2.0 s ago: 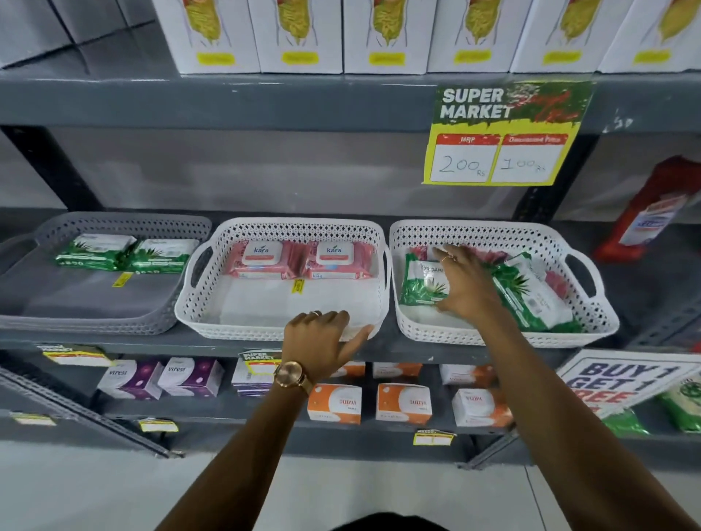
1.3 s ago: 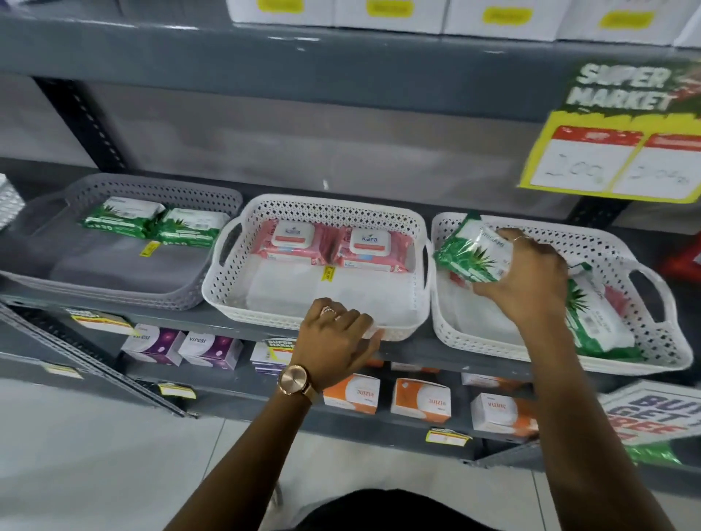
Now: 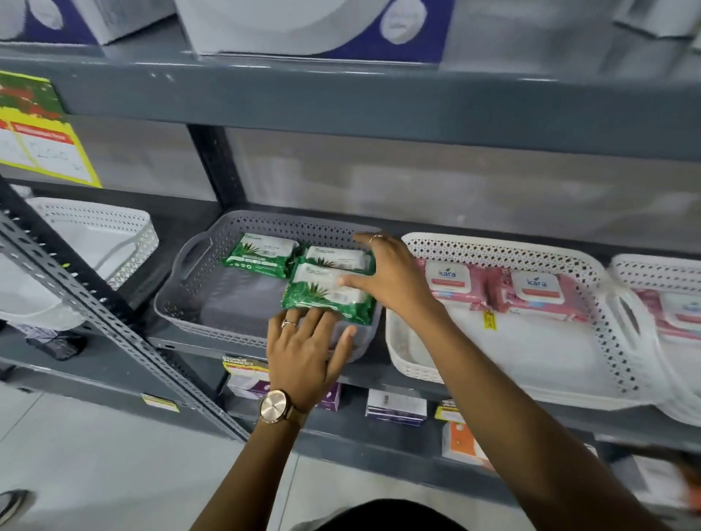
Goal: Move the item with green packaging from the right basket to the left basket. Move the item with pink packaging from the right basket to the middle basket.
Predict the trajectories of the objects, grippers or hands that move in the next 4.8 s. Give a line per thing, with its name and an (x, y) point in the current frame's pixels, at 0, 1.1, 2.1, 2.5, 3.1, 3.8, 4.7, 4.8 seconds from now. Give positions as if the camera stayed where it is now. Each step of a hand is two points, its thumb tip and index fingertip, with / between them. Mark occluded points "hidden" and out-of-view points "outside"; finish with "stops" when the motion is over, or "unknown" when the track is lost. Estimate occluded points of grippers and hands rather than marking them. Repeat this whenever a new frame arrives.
green wipes pack: hidden outside (396, 266) (253, 264) (244, 284) stops
pink Kara wipes pack: hidden outside outside outside outside outside outside (678, 288)
left hand: (347, 322)/(331, 322) outside/(646, 396) (324, 336)/(312, 333) (260, 322)/(255, 339) (274, 325)/(266, 330) (621, 394)/(579, 381) (569, 389)/(512, 380) (535, 382)/(481, 373)
right hand: (337, 281)/(356, 235) outside (381, 304)/(404, 232) (235, 296)/(248, 235) (253, 270)/(269, 235) (677, 304)/(670, 269) outside (668, 331)/outside

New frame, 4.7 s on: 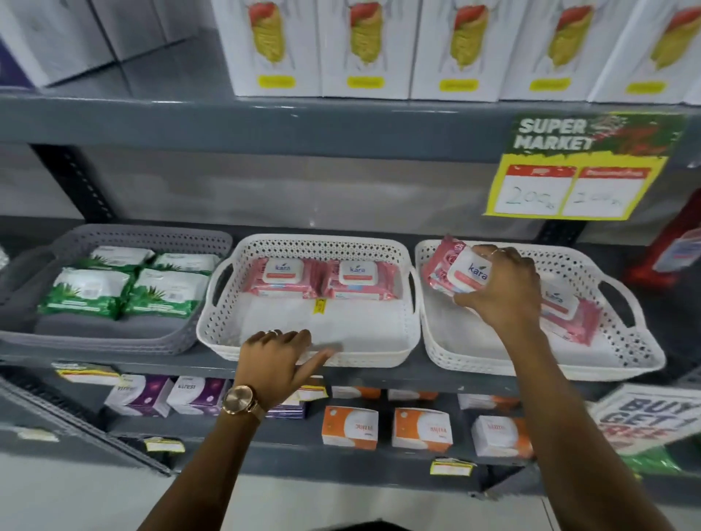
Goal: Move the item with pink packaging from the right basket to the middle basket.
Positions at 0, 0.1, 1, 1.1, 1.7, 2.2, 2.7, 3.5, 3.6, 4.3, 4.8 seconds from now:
pink Kara wipes pack: (464, 270) (420, 260) (271, 303) (274, 302) (274, 302) (274, 302) (274, 302) (276, 305) (275, 305) (277, 316) (281, 318)
pink Kara wipes pack: (563, 309) (563, 309) (563, 309) (563, 309) (550, 306) (522, 313) (419, 271) (350, 313) (349, 314) (349, 317) (356, 320)
left hand: (329, 347)/(304, 349) (302, 345)/(279, 346) (296, 346)/(275, 345) (320, 346)/(298, 343) (416, 352)/(384, 356) (409, 356)/(381, 361) (341, 349)/(320, 354) (286, 324)/(298, 278) (283, 324)/(296, 279) (301, 274)/(293, 246) (307, 283)/(299, 253)
right hand: (454, 302)/(476, 254) (409, 293)/(431, 241) (293, 280)/(311, 248) (325, 266)/(342, 244) (515, 311)/(551, 278) (514, 332)/(541, 300) (400, 300)/(427, 253) (336, 331)/(344, 296) (335, 331)/(343, 295) (325, 264)/(345, 243) (327, 284)/(340, 257)

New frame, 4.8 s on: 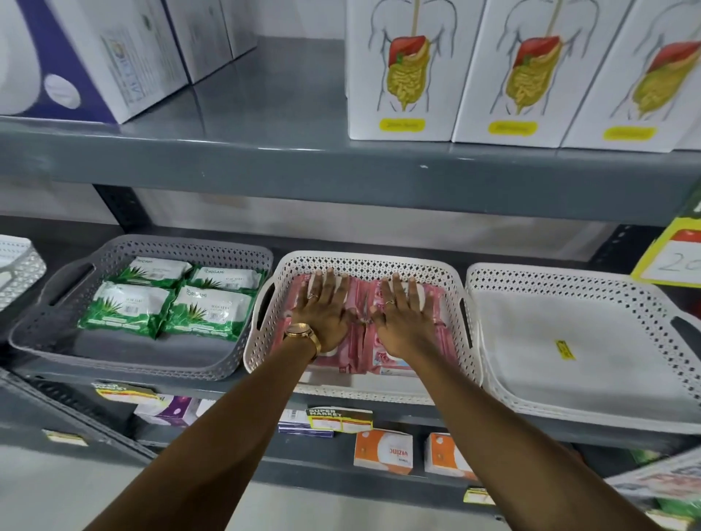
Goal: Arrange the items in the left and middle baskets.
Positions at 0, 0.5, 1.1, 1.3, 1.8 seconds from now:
green wipes pack: (208, 312) (208, 312) (196, 319) (196, 332) (201, 333)
green wipes pack: (127, 308) (127, 308) (140, 312) (134, 326) (134, 328)
left hand: (353, 306)/(344, 273) (293, 293)/(296, 259) (113, 318)/(140, 290) (105, 332)/(135, 302) (146, 283)/(145, 253)
right hand: (375, 308)/(387, 279) (340, 275)/(351, 265) (176, 333)/(188, 306) (172, 345)/(186, 318) (161, 295)/(199, 269)

